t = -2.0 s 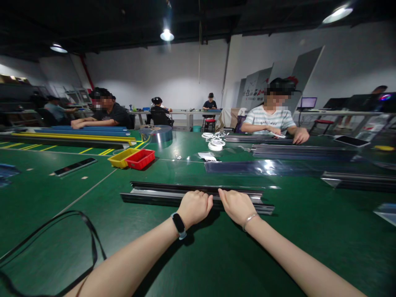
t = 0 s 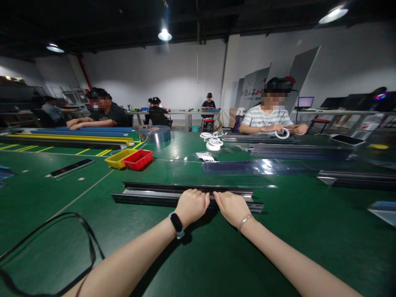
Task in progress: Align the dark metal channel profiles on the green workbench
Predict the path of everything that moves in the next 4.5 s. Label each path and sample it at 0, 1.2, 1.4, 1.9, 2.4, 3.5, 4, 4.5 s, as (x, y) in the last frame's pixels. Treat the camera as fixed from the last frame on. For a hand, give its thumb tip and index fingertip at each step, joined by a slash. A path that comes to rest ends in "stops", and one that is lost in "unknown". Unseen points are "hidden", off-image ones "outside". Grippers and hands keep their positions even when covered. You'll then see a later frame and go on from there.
dark metal channel profile: (188, 196) (189, 197) (188, 197) (185, 196) (185, 197) (183, 198) (180, 197) (180, 197)
left hand: (209, 196)/(204, 202) (211, 198)/(205, 201) (210, 196)/(204, 201) (212, 199)/(206, 202) (212, 196)/(205, 201) (213, 198)/(205, 203) (215, 198)/(206, 203) (215, 202)/(210, 204)

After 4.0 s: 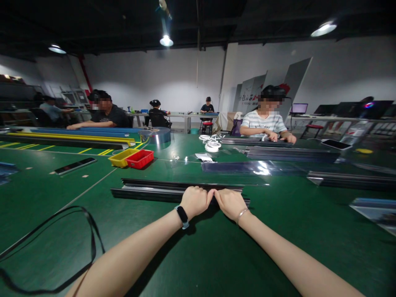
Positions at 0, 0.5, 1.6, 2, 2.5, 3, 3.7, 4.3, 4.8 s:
dark metal channel profile: (181, 192) (181, 193) (178, 191) (179, 191) (178, 191) (177, 192) (174, 191) (172, 191) (170, 191)

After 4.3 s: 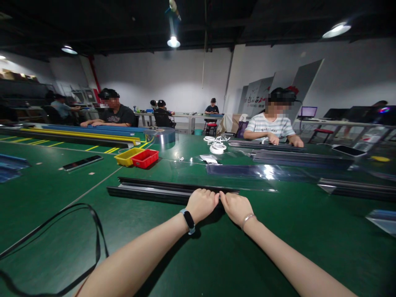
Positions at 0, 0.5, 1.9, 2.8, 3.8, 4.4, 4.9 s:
dark metal channel profile: (176, 192) (175, 192) (170, 193) (169, 192) (167, 192) stops

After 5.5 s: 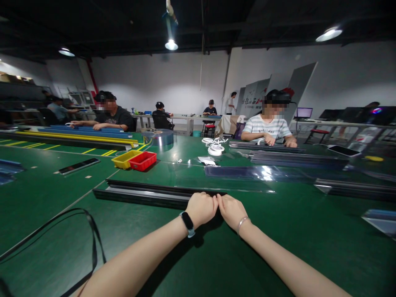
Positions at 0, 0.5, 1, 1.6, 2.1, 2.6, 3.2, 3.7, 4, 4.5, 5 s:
dark metal channel profile: (163, 195) (163, 195) (164, 195) (170, 197) (177, 196) (188, 198) (190, 199) (198, 199) (203, 199) (205, 201) (213, 200)
left hand: (217, 199)/(211, 206) (215, 203)/(209, 206) (206, 212)/(207, 204) (198, 210)/(198, 207) (206, 210)/(207, 208) (202, 214)/(203, 206) (204, 212)/(203, 207) (200, 212)/(200, 204) (205, 211)/(205, 206) (207, 210)/(208, 205) (203, 211)/(201, 205)
right hand: (219, 197)/(219, 206) (216, 198)/(217, 205) (213, 200)/(213, 203) (218, 212)/(216, 202) (215, 212)/(212, 202) (230, 214)/(229, 208) (215, 213)/(213, 202) (223, 213)/(221, 205) (227, 214)/(227, 209) (219, 212)/(217, 204) (231, 213)/(228, 206)

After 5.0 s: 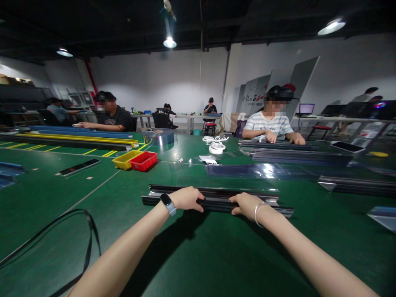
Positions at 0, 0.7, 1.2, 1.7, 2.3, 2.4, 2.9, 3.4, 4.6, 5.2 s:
dark metal channel profile: (216, 200) (220, 201) (231, 202) (235, 202) (241, 202) (243, 203) (250, 202) (251, 202) (266, 203) (277, 201)
left hand: (205, 211)/(204, 205) (208, 210)/(207, 204) (207, 212)/(207, 204) (206, 211)/(206, 200) (207, 211)/(208, 202) (206, 211)/(208, 202) (205, 210)/(207, 202) (207, 212)/(207, 205) (209, 209)/(213, 200) (210, 211)/(210, 208)
right hand: (234, 213)/(231, 205) (220, 211)/(217, 200) (232, 214)/(229, 206) (223, 212)/(222, 201) (225, 211)/(223, 203) (228, 212)/(227, 205) (227, 212)/(226, 204) (222, 211)/(219, 201) (222, 210)/(219, 198) (230, 211)/(227, 201)

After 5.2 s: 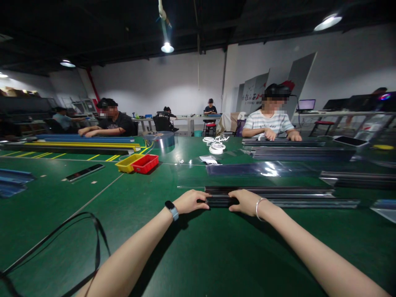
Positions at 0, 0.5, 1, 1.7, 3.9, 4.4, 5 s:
dark metal channel profile: (275, 197) (281, 197) (285, 197) (295, 196) hidden hidden hidden
dark metal channel profile: (362, 180) (362, 180) (362, 180) (362, 180) hidden hidden (330, 190)
left hand: (210, 209)/(211, 206) (216, 209)/(218, 204) (216, 207)/(218, 205) (211, 201)/(214, 201) stops
right hand: (230, 209)/(228, 199) (225, 206)/(222, 199) (224, 207)/(221, 197) (229, 197)/(228, 194) unknown

